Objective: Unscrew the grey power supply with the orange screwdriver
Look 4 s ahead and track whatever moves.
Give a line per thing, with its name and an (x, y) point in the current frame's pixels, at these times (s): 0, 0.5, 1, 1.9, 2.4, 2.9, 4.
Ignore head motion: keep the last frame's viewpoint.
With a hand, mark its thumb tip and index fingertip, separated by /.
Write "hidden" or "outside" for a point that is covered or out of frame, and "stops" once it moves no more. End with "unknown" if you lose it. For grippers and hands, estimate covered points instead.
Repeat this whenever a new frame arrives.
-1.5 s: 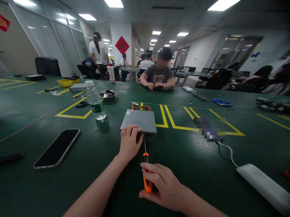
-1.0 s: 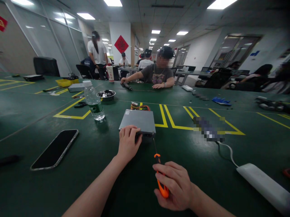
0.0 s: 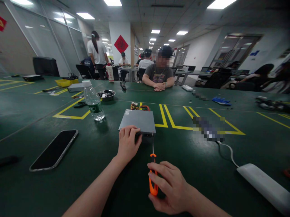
left hand: (139, 135)/(139, 130) (139, 135)/(139, 130) (139, 135)/(140, 130) (139, 135)/(139, 130) (137, 134)/(139, 127) (138, 135)/(142, 129) (139, 146)/(142, 130)
right hand: (155, 195)/(148, 177) (145, 197)/(145, 181) (153, 196)/(148, 182) (155, 197)/(148, 180) (152, 197)/(146, 180) (152, 194)/(146, 180) (158, 191)/(151, 179)

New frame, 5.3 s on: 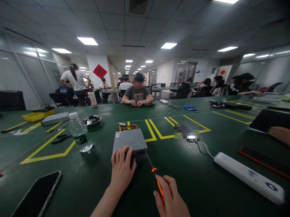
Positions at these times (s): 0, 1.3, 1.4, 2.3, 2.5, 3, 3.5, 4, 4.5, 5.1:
orange and black screwdriver: (156, 176) (160, 172) (159, 173) (156, 175) (158, 174) (149, 176) (144, 179) (143, 177) (143, 177) (141, 180)
right hand: (158, 192)/(156, 176) (164, 186)/(159, 175) (163, 188)/(158, 176) (158, 190)/(156, 177) (161, 189)/(158, 176) (153, 189)/(149, 177) (149, 196)/(143, 181) (145, 196)/(140, 181) (145, 197)/(139, 185) (140, 211)/(138, 203)

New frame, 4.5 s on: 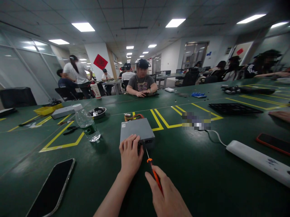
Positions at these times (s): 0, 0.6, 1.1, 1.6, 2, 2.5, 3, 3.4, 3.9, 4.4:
orange and black screwdriver: (151, 166) (150, 168) (151, 168) (154, 169) (153, 169) (153, 169) (153, 170) (153, 170) (155, 173) (163, 167)
right hand: (155, 184)/(148, 173) (151, 196)/(148, 189) (159, 189)/(153, 189) (160, 189)/(155, 187) (162, 189)/(158, 189) (158, 196)/(153, 188) (158, 197)/(152, 186) (156, 205)/(157, 186) (158, 201)/(153, 188) (164, 193)/(161, 183)

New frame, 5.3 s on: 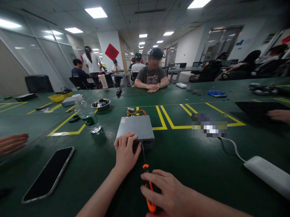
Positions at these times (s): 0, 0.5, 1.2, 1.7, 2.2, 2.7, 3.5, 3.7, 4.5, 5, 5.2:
right hand: (147, 216)/(142, 191) outside/(139, 195) (144, 213)/(143, 198) (148, 199)/(142, 194) (141, 193)/(139, 183) unknown

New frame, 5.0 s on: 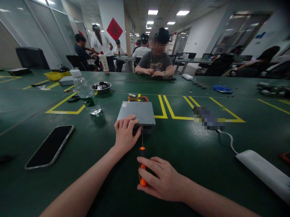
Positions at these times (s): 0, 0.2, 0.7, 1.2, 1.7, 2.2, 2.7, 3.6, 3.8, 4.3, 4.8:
orange and black screwdriver: (143, 156) (142, 156) (144, 156) (143, 156) (145, 156) (155, 158) (159, 155) (162, 153) (160, 154) (156, 156) (154, 156)
right hand: (140, 187)/(139, 173) (139, 187)/(137, 172) (142, 187)/(142, 174) (142, 186)/(140, 171) (147, 186)/(140, 171) (157, 187)/(155, 174) (162, 183)/(159, 171) (166, 175)/(163, 168) (163, 176)/(160, 169) (154, 183)/(153, 174) (155, 187)/(152, 172)

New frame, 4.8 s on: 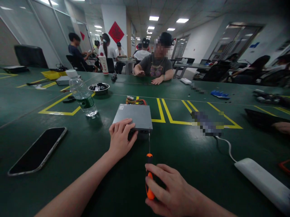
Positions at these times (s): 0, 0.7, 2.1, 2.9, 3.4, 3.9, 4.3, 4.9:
orange and black screwdriver: (150, 164) (152, 164) (150, 164) (143, 164) (139, 164) stops
right hand: (149, 199)/(146, 182) (150, 198)/(149, 186) (148, 196)/(148, 182) (146, 197)/(143, 184) (136, 198)/(135, 185) (137, 199)/(133, 187) (138, 199)/(135, 187) (137, 196)/(133, 186)

